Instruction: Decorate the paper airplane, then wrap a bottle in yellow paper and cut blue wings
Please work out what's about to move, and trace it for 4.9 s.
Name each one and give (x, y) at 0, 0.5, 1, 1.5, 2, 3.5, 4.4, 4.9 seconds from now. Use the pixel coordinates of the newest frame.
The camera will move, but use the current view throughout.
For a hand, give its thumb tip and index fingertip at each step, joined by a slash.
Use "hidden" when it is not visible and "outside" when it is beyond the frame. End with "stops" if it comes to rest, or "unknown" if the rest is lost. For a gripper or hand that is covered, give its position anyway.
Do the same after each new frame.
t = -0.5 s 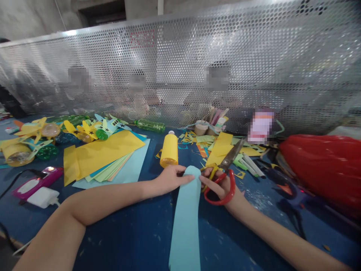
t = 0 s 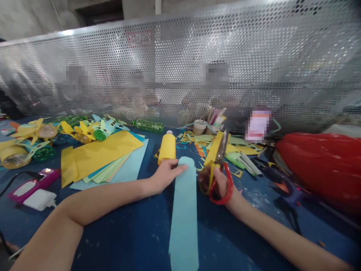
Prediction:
red and yellow scissors: (217, 178) (215, 182) (217, 187) (217, 187) (216, 186) (218, 172) (231, 173) (231, 173)
rounded light blue paper piece: (184, 213) (187, 196) (191, 201) (192, 202) (197, 205) (186, 176) (184, 177) (191, 174)
left hand: (191, 165)/(190, 168) (185, 149)/(185, 152) (191, 152)/(190, 158) (190, 153)/(189, 160) (190, 154)/(189, 159) (173, 146)/(176, 143) (176, 151)/(177, 151) (185, 160)/(185, 163)

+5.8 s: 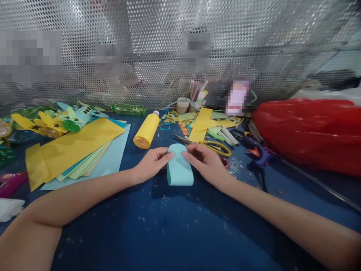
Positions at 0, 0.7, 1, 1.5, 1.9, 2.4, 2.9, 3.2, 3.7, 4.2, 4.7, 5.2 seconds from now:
rounded light blue paper piece: (179, 165) (181, 166) (185, 156) (186, 151) (179, 141) (176, 139) (177, 140) (177, 140) (177, 141) (177, 141) (179, 138) (179, 138)
left hand: (177, 153)/(180, 158) (179, 156)/(179, 164) (184, 170)/(183, 167) (183, 165)/(182, 164) (180, 156)/(180, 155) (179, 155)/(179, 154) (179, 155)/(179, 154) (179, 156)/(179, 156) (181, 160)/(178, 158) (181, 160)/(177, 158) (181, 157)/(175, 158) (180, 157)/(176, 157)
right hand: (182, 153)/(185, 153) (184, 152)/(187, 154) (193, 142)/(197, 147) (196, 139)/(200, 143) (190, 141)/(189, 152) (179, 156)/(186, 163) (178, 158)/(188, 163) (178, 158)/(189, 165) (177, 160)/(185, 165) (177, 160)/(186, 165) (179, 157)/(188, 163) (178, 158)/(181, 160)

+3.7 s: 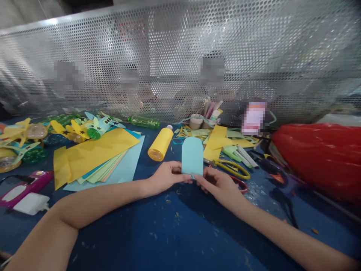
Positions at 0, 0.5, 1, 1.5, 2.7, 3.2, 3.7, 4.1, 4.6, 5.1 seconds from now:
rounded light blue paper piece: (192, 157) (192, 157) (194, 155) (195, 154) (187, 155) stops
right hand: (192, 176)/(200, 183) (193, 176)/(201, 182) (194, 173)/(203, 181) (193, 174)/(195, 177) (201, 167)/(200, 173) (192, 175)/(195, 176) (198, 169)/(197, 177) (198, 168)/(197, 176) (192, 176)/(195, 176) (192, 176)/(197, 179)

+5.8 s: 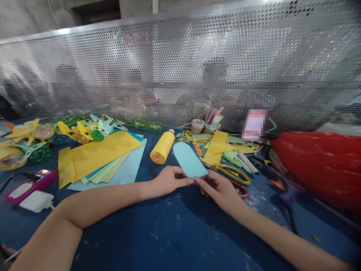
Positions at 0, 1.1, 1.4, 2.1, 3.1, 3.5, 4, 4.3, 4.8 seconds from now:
rounded light blue paper piece: (190, 160) (191, 159) (192, 159) (189, 162) (180, 183) (182, 186) (183, 186) (183, 188) (187, 190)
left hand: (196, 181)/(195, 181) (195, 181)/(195, 181) (194, 181)/(194, 181) (194, 173)/(193, 168) (177, 148)/(189, 170) (194, 177)/(192, 179) (192, 173)/(190, 176) (191, 177)/(192, 180) (192, 179)/(192, 182)

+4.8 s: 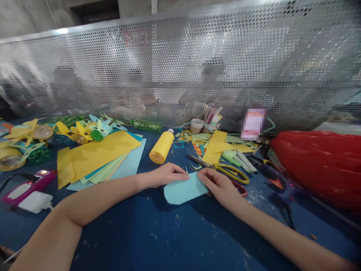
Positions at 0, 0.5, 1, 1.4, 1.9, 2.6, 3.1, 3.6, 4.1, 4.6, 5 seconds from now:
red and yellow scissors: (225, 172) (225, 172) (218, 171) (220, 174) (222, 172) (219, 177) (219, 176) (216, 176) (219, 175) (216, 166) (226, 168)
rounded light blue paper piece: (186, 189) (187, 183) (186, 172) (184, 165) (179, 150) (183, 158) (183, 158) (182, 158) (180, 159) (184, 170) (188, 185)
left hand: (191, 178)/(191, 181) (193, 175)/(191, 178) (190, 164)/(188, 167) (186, 157)/(185, 161) (179, 142)/(178, 146) (185, 150)/(184, 153) (185, 149)/(184, 152) (184, 150)/(184, 152) (183, 150)/(181, 152) (190, 165)/(187, 161) (195, 177)/(192, 168)
right hand: (196, 172)/(198, 180) (202, 167)/(203, 178) (209, 164)/(215, 165) (221, 179)/(226, 177) (207, 166)/(219, 181) (202, 171)/(216, 186) (202, 170)/(219, 187) (200, 172)/(222, 187) (203, 167)/(223, 184) (215, 165)/(219, 166) (198, 176)/(196, 171)

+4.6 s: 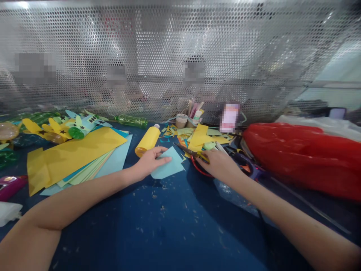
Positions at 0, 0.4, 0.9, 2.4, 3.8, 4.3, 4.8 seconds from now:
red and yellow scissors: (197, 158) (206, 158) stops
rounded light blue paper piece: (169, 163) (173, 178) (173, 179) (173, 179) (173, 176) (175, 171) (174, 164)
rounded light blue paper piece: hidden (170, 155) hidden hidden (171, 170) (170, 161) (185, 151)
left hand: (173, 158)/(172, 155) (178, 169)/(176, 161) (169, 159)/(179, 152) (182, 169)/(184, 160) (174, 180)/(174, 168) (171, 164)/(171, 153) (165, 161)/(169, 160)
right hand: (197, 157)/(200, 158) (181, 168)/(180, 164) (185, 170)/(180, 165) (184, 162)/(186, 163) (180, 175)/(175, 165) (183, 167)/(182, 164) (198, 151)/(199, 149)

